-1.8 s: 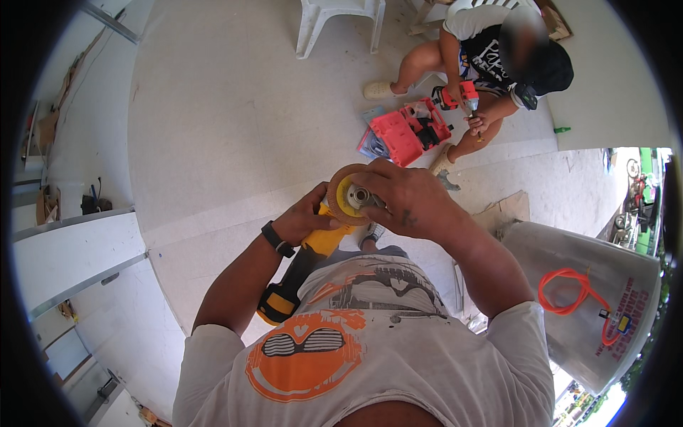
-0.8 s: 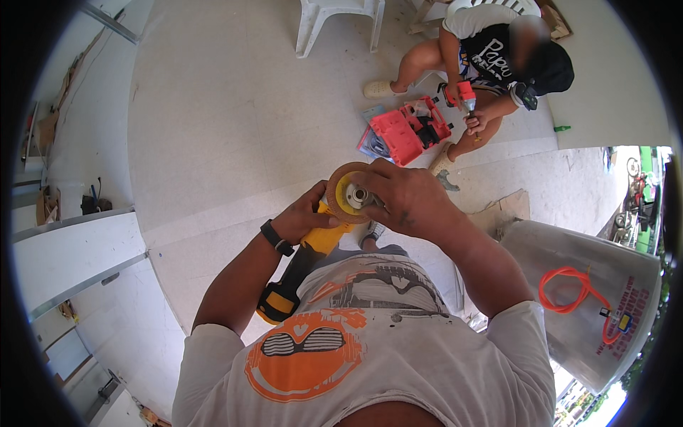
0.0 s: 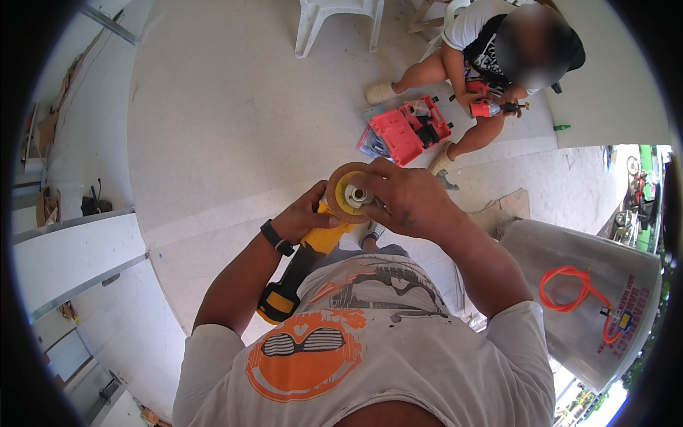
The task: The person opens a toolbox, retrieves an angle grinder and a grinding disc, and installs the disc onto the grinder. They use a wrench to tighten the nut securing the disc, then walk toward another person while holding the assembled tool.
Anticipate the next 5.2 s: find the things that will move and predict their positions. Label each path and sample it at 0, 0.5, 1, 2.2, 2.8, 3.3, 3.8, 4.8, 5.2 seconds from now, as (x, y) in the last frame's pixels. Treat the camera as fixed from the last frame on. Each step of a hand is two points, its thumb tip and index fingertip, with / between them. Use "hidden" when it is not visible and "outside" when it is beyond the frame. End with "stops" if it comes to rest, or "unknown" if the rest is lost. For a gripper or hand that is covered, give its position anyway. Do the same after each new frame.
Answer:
right hand: (366, 216)/(358, 180) (352, 220)/(360, 180) (355, 217)/(363, 185) (346, 225)/(359, 188) (356, 217)/(369, 184) (355, 223)/(367, 190) stops

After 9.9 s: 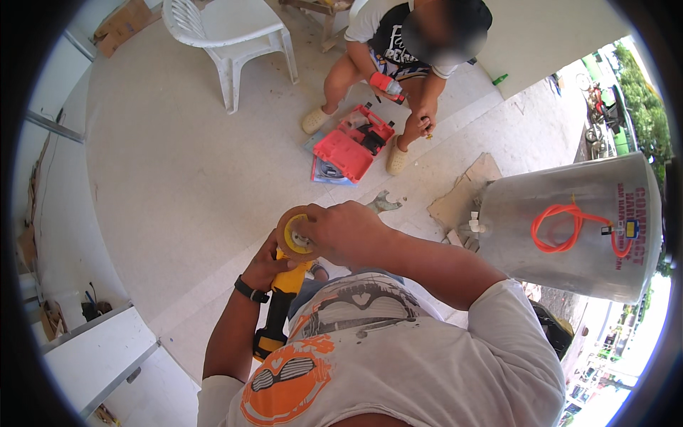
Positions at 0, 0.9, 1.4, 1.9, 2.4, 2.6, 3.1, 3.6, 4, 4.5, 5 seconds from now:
yellow and black angle grinder: (284, 290) (285, 291) (285, 288) (284, 286) (281, 285) (279, 285) (270, 284) (259, 281) (256, 273) (268, 244) (313, 187)
brown grinding disc with yellow center: (300, 233) (301, 233) (301, 228) (301, 227) (296, 227) (295, 227) (287, 225) (279, 224) (279, 217) (306, 187) (353, 140)
left hand: (295, 265)/(296, 230) (294, 265)/(295, 230) (294, 262)/(295, 228) (294, 258)/(295, 225) (292, 257)/(292, 225) (291, 257)/(291, 225) (284, 257)/(285, 224) (273, 254)/(277, 220) (270, 248)/(276, 215) (288, 220)/(292, 190) (333, 169)/(330, 149)
right hand: (311, 255)/(310, 226) (312, 252)/(310, 223) (311, 248)/(313, 222) (307, 249)/(309, 215) (301, 249)/(305, 216) (297, 244)/(302, 212) (291, 242)/(296, 215) (288, 241)/(290, 217) (285, 236)/(292, 214) (308, 205)/(316, 184) (363, 155)/(360, 140)

